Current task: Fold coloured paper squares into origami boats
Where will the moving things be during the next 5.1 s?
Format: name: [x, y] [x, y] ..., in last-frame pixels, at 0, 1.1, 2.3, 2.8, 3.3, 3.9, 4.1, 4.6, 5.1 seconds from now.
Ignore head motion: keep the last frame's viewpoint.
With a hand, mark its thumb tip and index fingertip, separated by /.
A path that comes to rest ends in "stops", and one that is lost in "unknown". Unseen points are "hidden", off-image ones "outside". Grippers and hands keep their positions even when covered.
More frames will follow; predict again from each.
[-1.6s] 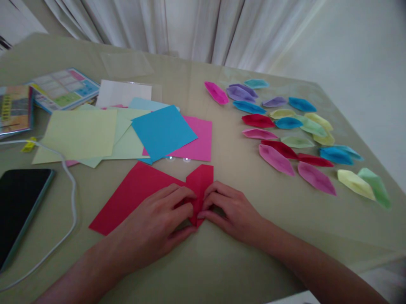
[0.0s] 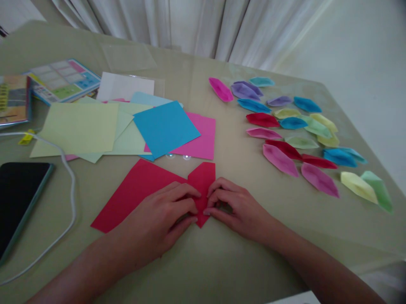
partly folded red origami boat: [202, 192] [203, 190] [206, 190] [201, 188] [199, 184] [198, 185] stops
left hand: [195, 217]/[198, 219] [198, 220]/[201, 217] [191, 211]/[206, 199] [197, 209]/[202, 200] [201, 206]/[204, 206] [200, 201]/[198, 202] stops
right hand: [206, 212]/[209, 211] [211, 208]/[221, 191] [219, 217]/[214, 193] [217, 215]/[213, 207] [214, 214]/[212, 205] [218, 216]/[218, 216] [217, 213]/[219, 213] [216, 215]/[219, 214] [216, 219]/[219, 213]

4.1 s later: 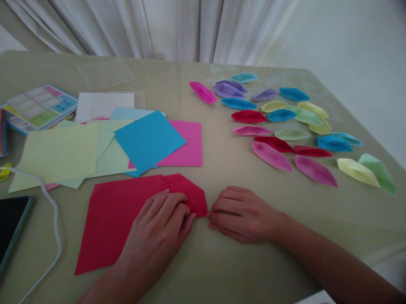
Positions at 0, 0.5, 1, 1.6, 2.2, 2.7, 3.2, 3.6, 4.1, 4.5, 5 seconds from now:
partly folded red origami boat: [187, 193] [185, 193] [185, 193] [185, 193] [184, 195] [184, 195] [184, 195] [197, 203] [197, 204] [198, 214] [201, 216]
left hand: [190, 211]/[190, 211] [190, 211]/[191, 212] [191, 210]/[192, 212] [189, 210]/[192, 211] [181, 245]/[202, 221] [181, 235]/[188, 216] [177, 223]/[183, 211] [180, 208]/[179, 183] [181, 209]/[178, 188] [178, 215]/[179, 197] [178, 220]/[188, 202]
right hand: [210, 224]/[213, 222] [209, 225]/[214, 223] [209, 230]/[213, 222] [207, 231]/[211, 222] [207, 232]/[212, 223] [207, 230]/[212, 224] [208, 228]/[213, 224] [214, 219]/[230, 216] [210, 220]/[215, 195] [214, 213]/[213, 201] [220, 210]/[210, 194]

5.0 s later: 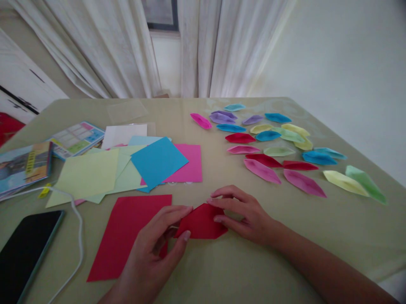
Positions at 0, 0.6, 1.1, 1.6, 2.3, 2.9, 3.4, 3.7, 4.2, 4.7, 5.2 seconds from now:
partly folded red origami boat: [201, 223] [202, 223] [201, 228] [205, 227] [224, 273] [204, 264] [199, 229] [203, 230] [206, 220] [203, 217] [209, 217]
left hand: [182, 229]/[190, 210] [185, 229]/[191, 214] [188, 227]/[194, 213] [188, 227]/[195, 214] [198, 271]/[192, 269] [201, 288]/[182, 282] [174, 248]/[183, 245] [188, 250]/[190, 236] [189, 247]/[200, 239] [188, 236]/[199, 236] [186, 227]/[191, 211]
right hand: [217, 218]/[208, 203] [220, 231]/[208, 208] [217, 234]/[205, 211] [218, 237]/[208, 219] [227, 253]/[230, 242] [237, 283]/[222, 267] [226, 247]/[211, 244] [227, 257]/[215, 254] [220, 248]/[216, 239] [215, 244]/[209, 239] [216, 249]/[212, 252]

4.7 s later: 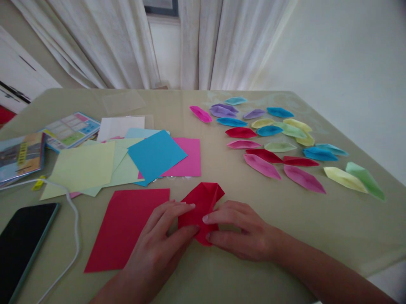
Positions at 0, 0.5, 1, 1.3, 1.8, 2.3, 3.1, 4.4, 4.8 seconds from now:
partly folded red origami boat: [201, 212] [207, 211] [209, 217] [216, 214] [209, 223] [212, 245] [207, 255] [204, 263] [199, 266]
left hand: [186, 230]/[197, 230] [183, 221]/[189, 206] [191, 233]/[202, 226] [199, 246]/[206, 226] [195, 233]/[193, 205] [197, 228]/[199, 219] [198, 227]/[199, 228] [201, 234]/[200, 228] [199, 233]/[198, 234]
right hand: [213, 238]/[207, 233] [213, 243]/[209, 246] [213, 243]/[206, 242] [211, 255]/[205, 245] [210, 229]/[208, 216] [211, 226]/[215, 229] [210, 226]/[206, 215] [207, 230]/[204, 224] [204, 235]/[202, 231]

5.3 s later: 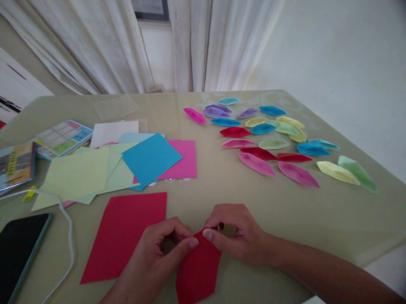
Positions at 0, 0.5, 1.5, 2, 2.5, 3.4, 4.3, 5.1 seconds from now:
partly folded red origami boat: [198, 269] [207, 271] [190, 225] [197, 223] [190, 240] [197, 248] [161, 278] [182, 238]
left hand: [196, 237]/[191, 247] [200, 242]/[200, 249] [176, 214]/[174, 214] [178, 228]/[191, 211] [179, 236]/[192, 230] [181, 242]/[193, 238] [161, 252]/[167, 257] unknown
right hand: [205, 233]/[205, 237] [205, 233]/[205, 241] [204, 241]/[219, 244] [206, 228]/[201, 221] [204, 234]/[194, 216] [204, 250]/[191, 222] [205, 224]/[195, 209] [211, 270]/[192, 245]

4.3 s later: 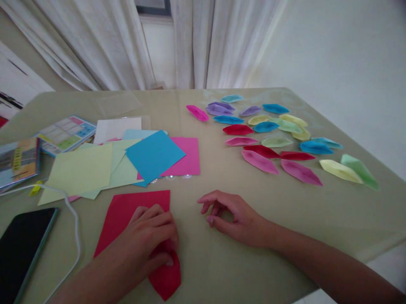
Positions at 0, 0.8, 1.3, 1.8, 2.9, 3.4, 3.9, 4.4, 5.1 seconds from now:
partly folded red origami boat: [166, 270] [187, 232] [192, 225] [192, 216] [195, 218] [193, 226] [190, 220] [186, 218] [188, 215]
flat red paper square: [133, 231] [137, 231] [140, 231] [134, 232] [137, 231] [124, 247] stops
right hand: [209, 219]/[199, 204] [215, 263]/[197, 238] [216, 213]/[204, 195] [211, 223]/[202, 196] [213, 236]/[206, 237] [209, 247]/[203, 240] [209, 250]/[209, 245] [207, 244]/[206, 244] [210, 239]/[205, 234]

